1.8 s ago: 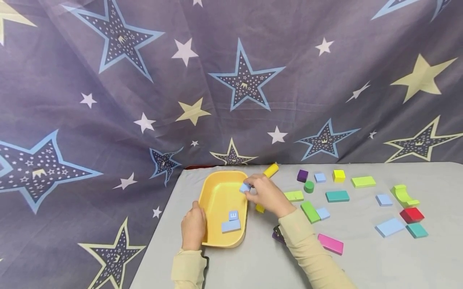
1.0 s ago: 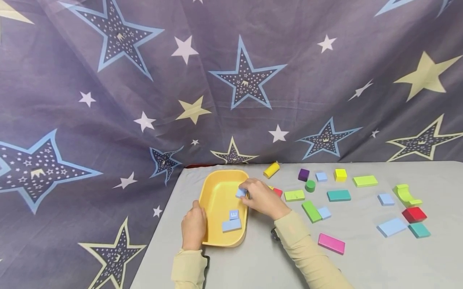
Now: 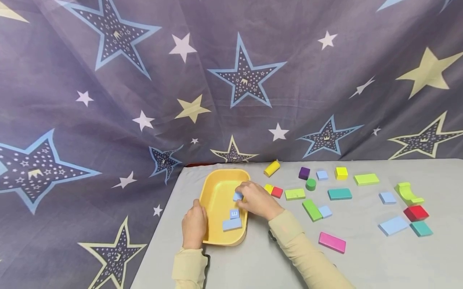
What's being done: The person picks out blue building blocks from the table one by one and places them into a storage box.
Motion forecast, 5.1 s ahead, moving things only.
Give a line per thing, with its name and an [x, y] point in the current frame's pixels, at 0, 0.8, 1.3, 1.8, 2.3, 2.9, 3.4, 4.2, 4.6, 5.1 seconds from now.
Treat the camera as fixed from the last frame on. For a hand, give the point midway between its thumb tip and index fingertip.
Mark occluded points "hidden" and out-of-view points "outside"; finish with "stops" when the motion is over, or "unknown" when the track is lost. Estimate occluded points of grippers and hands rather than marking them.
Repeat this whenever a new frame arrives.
small light blue block: [238, 197] [234, 203] [234, 204] [233, 205] hidden hidden [237, 203] stops
right hand: [232, 198] [230, 203] [230, 204] [230, 205] [230, 205] [228, 201] [236, 197] [254, 192] [265, 192] [277, 194]

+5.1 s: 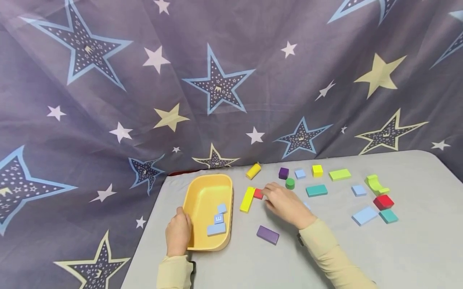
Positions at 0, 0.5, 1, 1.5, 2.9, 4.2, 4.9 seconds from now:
small light blue block: [307, 205] hidden hidden hidden [303, 207] [294, 203] [280, 200]
right hand: [258, 197] [268, 198] [281, 197] [290, 200] [296, 207] [288, 203] [274, 201]

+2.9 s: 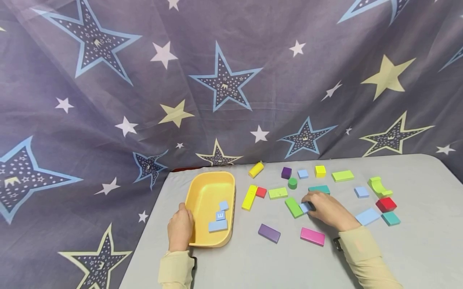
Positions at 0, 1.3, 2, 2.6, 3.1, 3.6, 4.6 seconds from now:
small light blue block: [305, 207] [296, 203] [281, 200] [271, 197] [264, 196] [256, 196] [243, 199]
right hand: [299, 206] [290, 203] [276, 200] [267, 198] [260, 198] [251, 198] [240, 201]

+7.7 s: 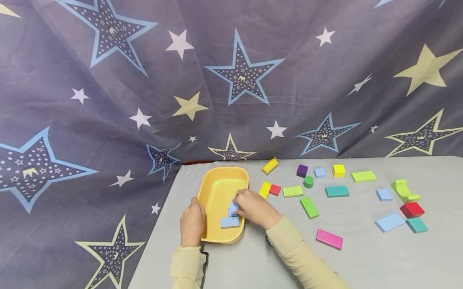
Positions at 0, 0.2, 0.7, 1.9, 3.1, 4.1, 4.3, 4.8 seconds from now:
right hand: [231, 209] [229, 211] [229, 211] [230, 205] [255, 195] [273, 186] [277, 184] [283, 180]

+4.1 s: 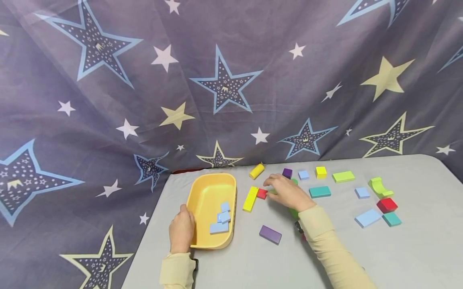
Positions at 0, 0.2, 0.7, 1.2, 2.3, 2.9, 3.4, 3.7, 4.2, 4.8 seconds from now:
right hand: [259, 190] [263, 187] [269, 183] [276, 181] [292, 175] [295, 176] [296, 176] [296, 177] [297, 176] [293, 172]

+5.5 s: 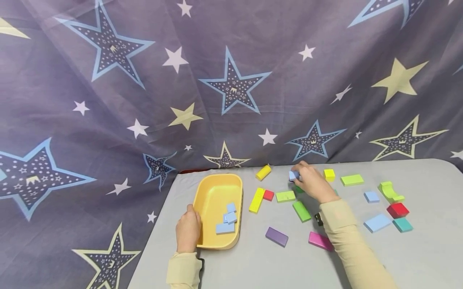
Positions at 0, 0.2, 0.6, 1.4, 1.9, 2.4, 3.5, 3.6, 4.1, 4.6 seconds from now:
small light blue block: [294, 175] [290, 175] [282, 177] [270, 176] [266, 179] [253, 182] [241, 185] [240, 186] [239, 189] [236, 191]
right hand: [286, 175] [282, 175] [275, 178] [263, 177] [258, 180] [246, 182] [234, 185] [233, 186] [231, 189] [228, 192]

